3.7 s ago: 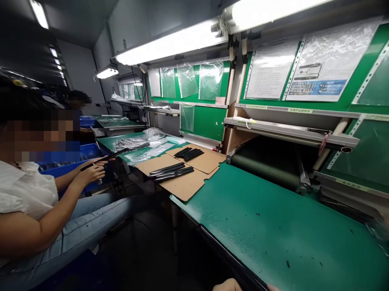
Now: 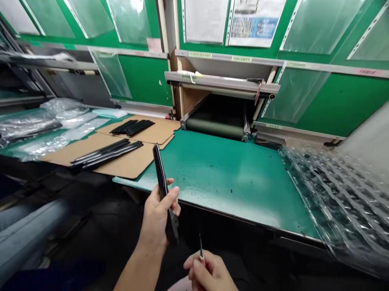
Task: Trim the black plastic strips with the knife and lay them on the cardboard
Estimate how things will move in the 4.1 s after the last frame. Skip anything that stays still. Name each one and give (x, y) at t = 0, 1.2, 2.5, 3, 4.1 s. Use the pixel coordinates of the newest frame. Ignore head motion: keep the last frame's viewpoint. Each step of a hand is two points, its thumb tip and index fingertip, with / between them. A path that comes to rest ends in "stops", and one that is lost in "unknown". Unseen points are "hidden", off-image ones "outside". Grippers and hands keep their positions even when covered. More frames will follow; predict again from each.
long black plastic strip: (165, 194) (175, 209) (181, 213) (150, 220) (176, 218)
pink-handled trimming knife: (201, 254) (192, 249) (203, 219) (212, 202) (194, 240)
left hand: (180, 187)/(174, 181) (188, 198)/(186, 193) (188, 198)/(182, 216) (182, 203)/(180, 205) (177, 193)/(180, 210)
right hand: (197, 260)/(186, 270) (170, 266)/(195, 258) (200, 229)/(199, 231) (214, 204)/(210, 196) (171, 264)/(193, 251)

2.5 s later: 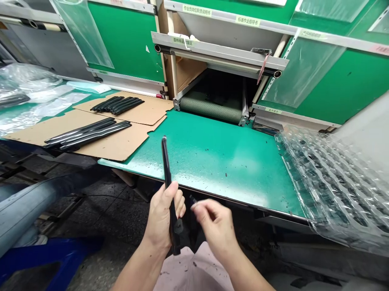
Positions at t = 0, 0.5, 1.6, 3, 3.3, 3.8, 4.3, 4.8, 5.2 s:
long black plastic strip: (171, 198) (135, 206) (166, 203) hidden (189, 208) (177, 223) (173, 217) (174, 208) (174, 208)
pink-handled trimming knife: (194, 203) (204, 186) (185, 223) (214, 149) (212, 171) (190, 214) (193, 211) (191, 209) (191, 213)
left hand: (178, 182)/(172, 200) (172, 188)/(169, 190) (166, 178)/(170, 195) unknown
right hand: (192, 213)/(191, 215) (207, 189)/(203, 180) (159, 250)/(184, 233) (213, 151)/(208, 155) (200, 177)/(194, 181) (180, 256)/(201, 223) (180, 222)/(199, 218) (177, 212)/(194, 215) (177, 210)/(191, 216)

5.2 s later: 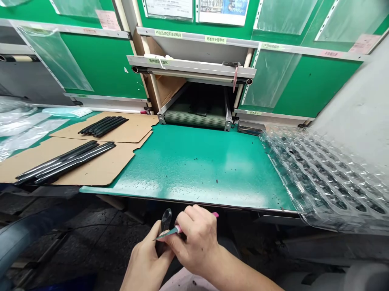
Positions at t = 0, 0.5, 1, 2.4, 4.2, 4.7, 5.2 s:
long black plastic strip: (165, 226) (146, 207) (141, 211) (145, 211) (180, 205) (78, 210) (108, 217)
pink-handled trimming knife: (180, 229) (182, 234) (167, 233) (174, 264) (205, 188) (167, 217) (159, 238)
left hand: (172, 239)/(171, 233) (132, 190)/(126, 182) (140, 190)/(149, 186) (145, 191)/(151, 189) unknown
right hand: (163, 229)/(182, 232) (150, 263)/(162, 247) (135, 276)/(169, 242) outside/(178, 265) (201, 162)/(194, 176) (170, 221)/(159, 223) (150, 248)/(150, 237)

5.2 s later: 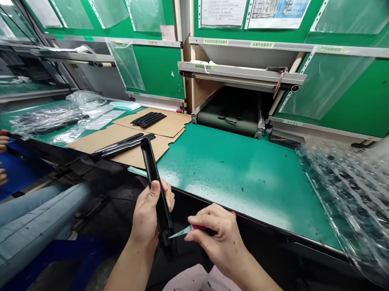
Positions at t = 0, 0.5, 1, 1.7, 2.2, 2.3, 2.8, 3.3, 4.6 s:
long black plastic strip: (157, 196) (167, 205) (166, 201) (168, 206) (160, 207) (157, 205) (154, 205) (154, 207) (119, 206)
pink-handled trimming knife: (193, 228) (197, 234) (197, 240) (196, 248) (193, 266) (199, 248) (202, 239) (201, 240) (208, 212)
left hand: (160, 179)/(168, 190) (173, 184)/(179, 190) (170, 182)/(175, 188) (171, 186)/(177, 187) (163, 185)/(167, 187) (159, 185)/(164, 187) (159, 187)/(162, 189) (158, 185)/(162, 189) (151, 195)/(161, 198)
right hand: (186, 234)/(186, 225) (191, 230)/(197, 245) outside (165, 284)/(200, 254) outside/(198, 264) (188, 264)/(193, 252) (191, 245)/(193, 225) (188, 248)/(191, 229) (191, 211)/(202, 230)

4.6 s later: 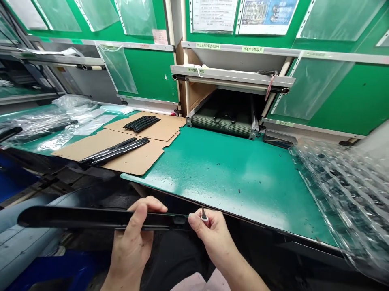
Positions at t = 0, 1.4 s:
long black plastic strip: (109, 219) (171, 218)
pink-handled trimming knife: (205, 218) (197, 250)
left hand: (145, 204)/(155, 207) (170, 195)/(188, 197)
right hand: (187, 218)/(199, 237) (178, 262)/(196, 261)

